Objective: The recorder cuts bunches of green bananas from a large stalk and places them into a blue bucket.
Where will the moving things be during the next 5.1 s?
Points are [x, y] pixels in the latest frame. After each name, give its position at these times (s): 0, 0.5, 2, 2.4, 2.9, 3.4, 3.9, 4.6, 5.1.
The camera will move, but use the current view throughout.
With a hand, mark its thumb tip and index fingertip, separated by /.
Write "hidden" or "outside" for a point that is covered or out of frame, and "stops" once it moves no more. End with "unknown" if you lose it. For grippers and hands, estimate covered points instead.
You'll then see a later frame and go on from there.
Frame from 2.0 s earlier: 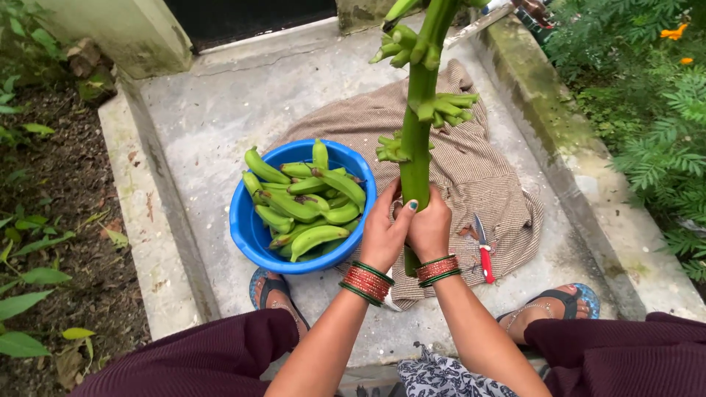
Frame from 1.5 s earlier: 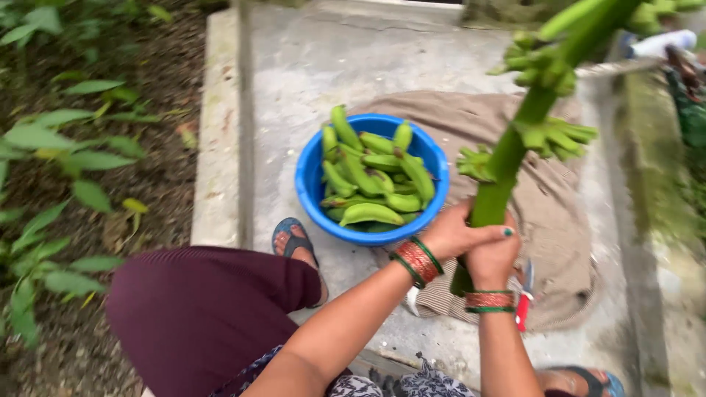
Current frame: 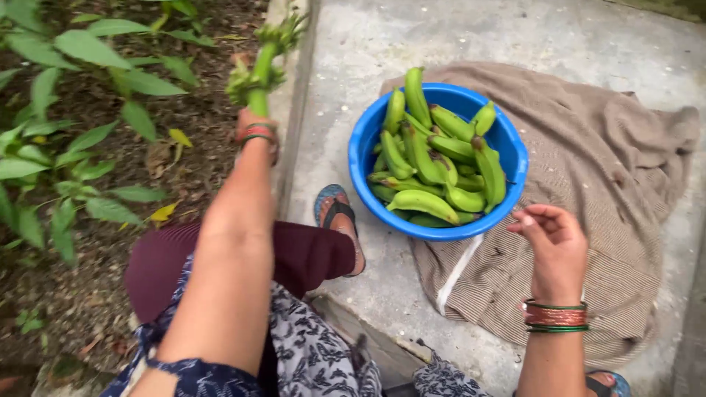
green banana stalk: [260, 88] [240, 109] [313, 121] stops
blue plastic basin of bananas: [438, 161] [438, 161] [442, 171] [517, 218] [541, 243] stops
small banana cluster with dark crown: hidden hidden hidden hidden hidden [505, 234] [547, 228] [573, 241] [597, 245]
left hand: [244, 107]/[257, 117] [234, 168]/[213, 164] [351, 116]/[339, 118] [391, 183]/[399, 180] [483, 196]/[479, 189] [485, 222]/[487, 204] [520, 236]/[523, 222] [537, 246]/[543, 234] [567, 255]/[578, 225]
right hand: [526, 218]/[529, 209] [518, 203]/[521, 196] [484, 230]/[509, 210] [568, 275]/[587, 251] [547, 251]/[538, 244] [504, 251]/[520, 243] [580, 241]/[570, 224] [619, 265]/[603, 238] [643, 272]/[635, 242]

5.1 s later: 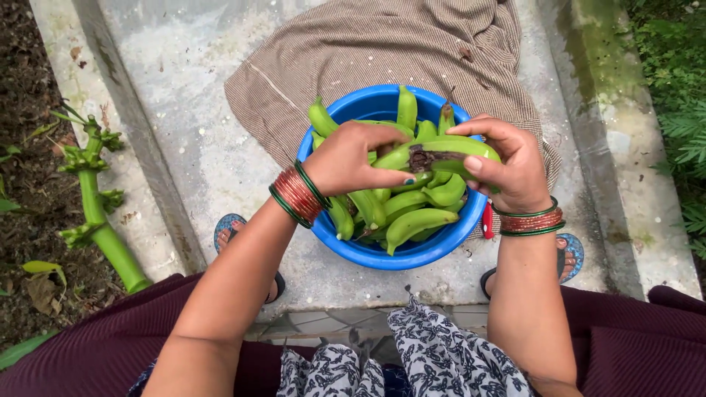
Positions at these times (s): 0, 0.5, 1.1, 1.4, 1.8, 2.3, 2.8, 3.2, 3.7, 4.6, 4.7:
small banana cluster with dark crown: [426, 158] [446, 134] [439, 142] [444, 140] [453, 142] [451, 146] [441, 129] [418, 186] [431, 174] stops
left hand: [407, 184]/[405, 148] [411, 150]/[417, 131] [405, 145]/[403, 140] [406, 144]/[402, 139] [331, 76]/[318, 74] [311, 91]/[293, 92] [318, 97]/[313, 96] [341, 193]/[349, 174] [351, 168]/[343, 161] [358, 200]/[355, 203] [359, 200]/[356, 203]
right hand: [466, 163]/[455, 136] [453, 148]/[456, 121] [438, 158]/[443, 127] [443, 155]/[446, 126] [473, 149]/[467, 122] [480, 150]/[467, 119] [480, 122]/[477, 108] [438, 168]/[441, 160] [387, 189]/[394, 170] [414, 164]/[418, 151] [415, 162]/[420, 148]

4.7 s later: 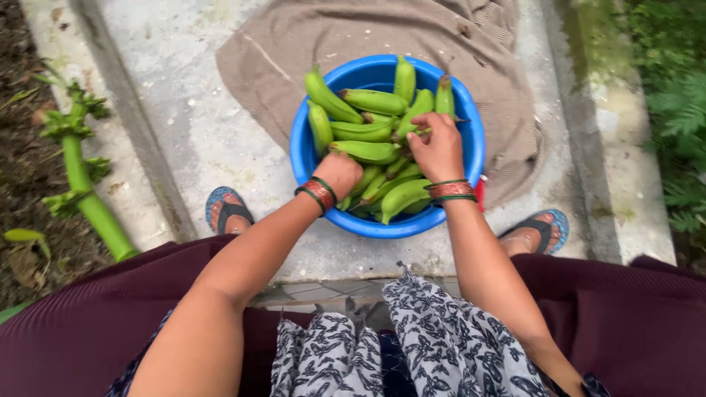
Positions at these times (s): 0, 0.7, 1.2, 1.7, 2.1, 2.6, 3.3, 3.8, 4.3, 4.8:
red-handled knife: [481, 190] [481, 190] [481, 190] [478, 161] [478, 173] [512, 77] [419, 83] [403, 87] [367, 103] [366, 121]
thick green double banana: hidden [387, 139] [389, 95] [369, 107] [391, 113] [388, 115] [381, 115] [378, 117] [364, 121] [357, 134]
brown rotten banana end: hidden [365, 100] [368, 43] [394, 54] [401, 61] [413, 86] [417, 100] [415, 102] [399, 97] [393, 118]
left hand: [351, 174]/[348, 177] [353, 70]/[351, 95] [386, 89]/[391, 85] [356, 72]/[389, 92] [387, 93]/[407, 109] [387, 136]/[391, 85] [392, 134]/[391, 102] [386, 136]/[381, 104] [368, 132]/[356, 116] [360, 148]/[354, 127]
right hand: [411, 134]/[416, 120] [408, 125]/[382, 119] [449, 84]/[457, 82] [474, 176]/[470, 180] [478, 185]/[487, 175] [502, 84]/[500, 77] [389, 134]/[407, 107] [383, 134]/[400, 120] [370, 125]/[390, 145] [375, 128]/[385, 165]

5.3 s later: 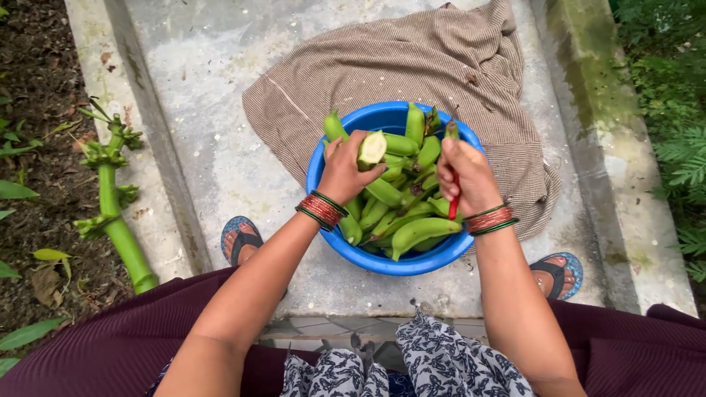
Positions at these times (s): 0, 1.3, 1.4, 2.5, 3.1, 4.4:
red-handled knife: [455, 165] [476, 140] [477, 140] [480, 129] [421, 127] [405, 182]
thick green double banana: [370, 153] [416, 188] [416, 187] [352, 207] hidden hidden
brown rotten banana end: [431, 121] [431, 121] [431, 121] [431, 121] [423, 140] [412, 122]
left hand: [384, 168]/[372, 137] [430, 205]/[425, 162] [429, 204]/[426, 160] [351, 226]/[352, 198] [366, 209]/[362, 188] [396, 200]/[383, 165]
right hand: [451, 140]/[448, 162] [450, 150]/[450, 141] [451, 151]/[451, 141] [454, 135]/[462, 129] [433, 131]/[430, 127] [436, 120]/[464, 82]

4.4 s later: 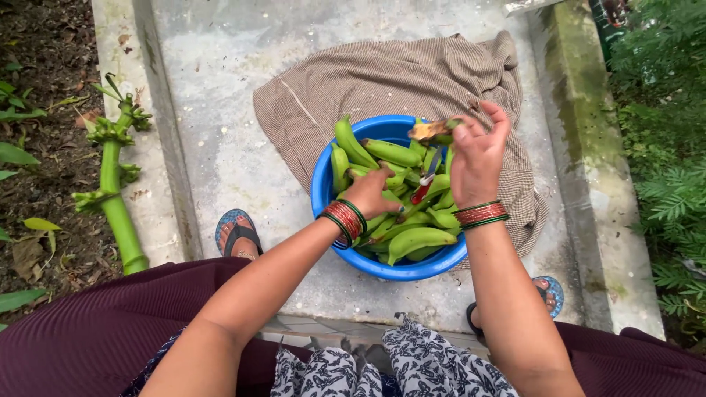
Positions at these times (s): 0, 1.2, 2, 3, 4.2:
left hand: [399, 208]/[389, 173] outside outside [402, 79]/[411, 83] [377, 227]/[374, 205]

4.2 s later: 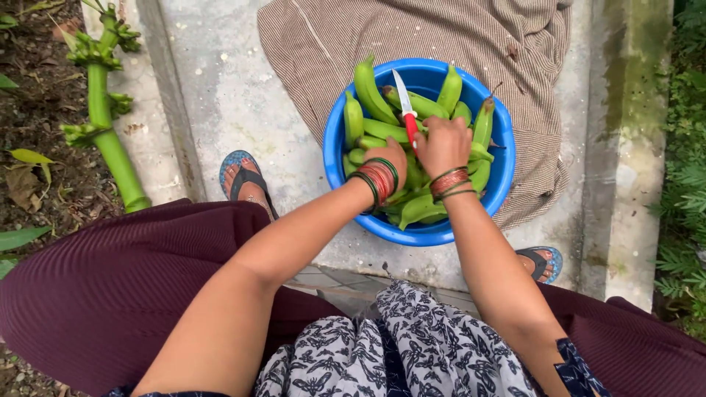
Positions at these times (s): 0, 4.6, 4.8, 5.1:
left hand: [394, 162]/[393, 138] [407, 133]/[403, 100] [409, 125]/[407, 94] [410, 127]/[402, 101]

